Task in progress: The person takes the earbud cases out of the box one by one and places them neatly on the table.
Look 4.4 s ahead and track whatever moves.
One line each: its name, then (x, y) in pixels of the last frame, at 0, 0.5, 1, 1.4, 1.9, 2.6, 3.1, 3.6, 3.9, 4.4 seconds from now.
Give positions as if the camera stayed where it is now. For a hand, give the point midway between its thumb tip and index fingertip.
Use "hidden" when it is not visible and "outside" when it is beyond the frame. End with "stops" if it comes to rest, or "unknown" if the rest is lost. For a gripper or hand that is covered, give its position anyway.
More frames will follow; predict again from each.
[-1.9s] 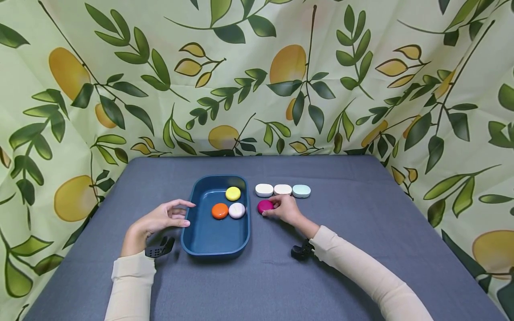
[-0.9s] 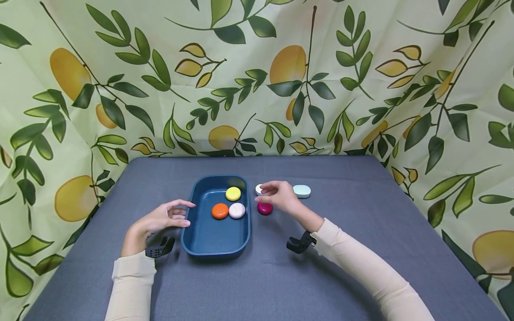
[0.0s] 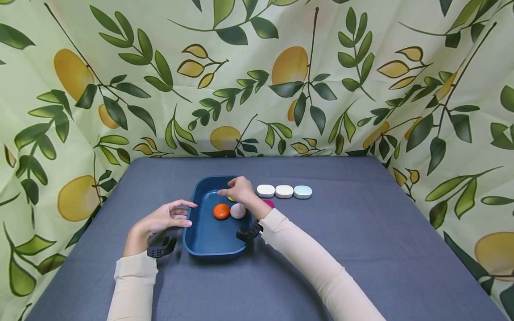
yellow round earbud case: (232, 197) (226, 197) (219, 196) (219, 196) (219, 197) (216, 191) (227, 187) (247, 190) (260, 194) (276, 202)
right hand: (224, 189) (225, 192) (220, 194) (218, 194) (219, 197) (217, 191) (228, 189) (249, 191) (263, 195) (279, 203)

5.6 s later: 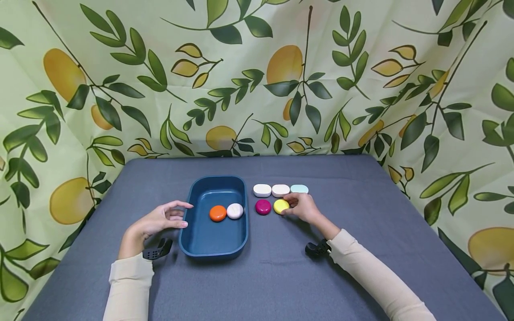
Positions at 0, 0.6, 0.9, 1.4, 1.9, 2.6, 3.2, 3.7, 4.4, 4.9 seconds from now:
orange round earbud case: (218, 213) (218, 213) (218, 213) (218, 213) (218, 213) (218, 213) (218, 213) (218, 212) (212, 208) (226, 201)
right hand: (285, 207) (280, 197) (270, 196) (243, 191) (217, 189) (210, 204) (214, 211) (213, 212) (211, 204) (228, 196)

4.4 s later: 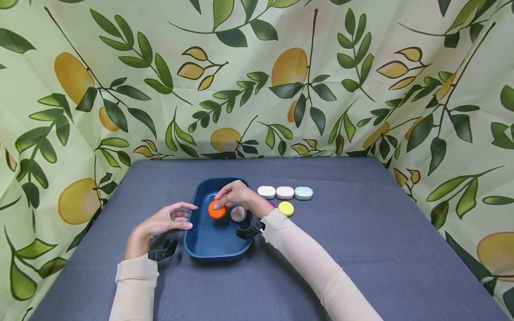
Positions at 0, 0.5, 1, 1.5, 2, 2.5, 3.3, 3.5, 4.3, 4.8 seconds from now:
orange round earbud case: (217, 210) (230, 203) (258, 201) (284, 203) (302, 205) (306, 206) (307, 209) (307, 208) hidden hidden
right hand: (215, 205) (232, 198) (262, 197) (288, 201) (308, 202) (312, 202) (312, 207) (312, 205) (281, 200) (248, 198)

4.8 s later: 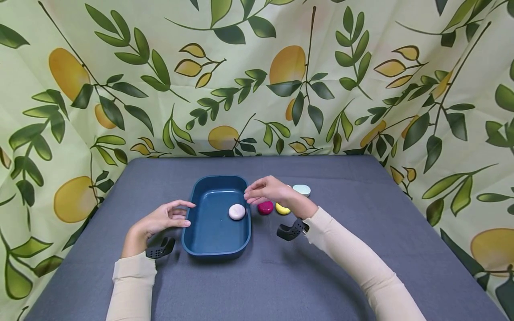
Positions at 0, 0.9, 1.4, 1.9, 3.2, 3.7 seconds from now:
pale pink round earbud case: (237, 211) (237, 211) (236, 212) (234, 214) (262, 208) (267, 222)
right hand: (246, 196) (229, 208) (237, 212) (235, 213) (266, 206) (272, 223)

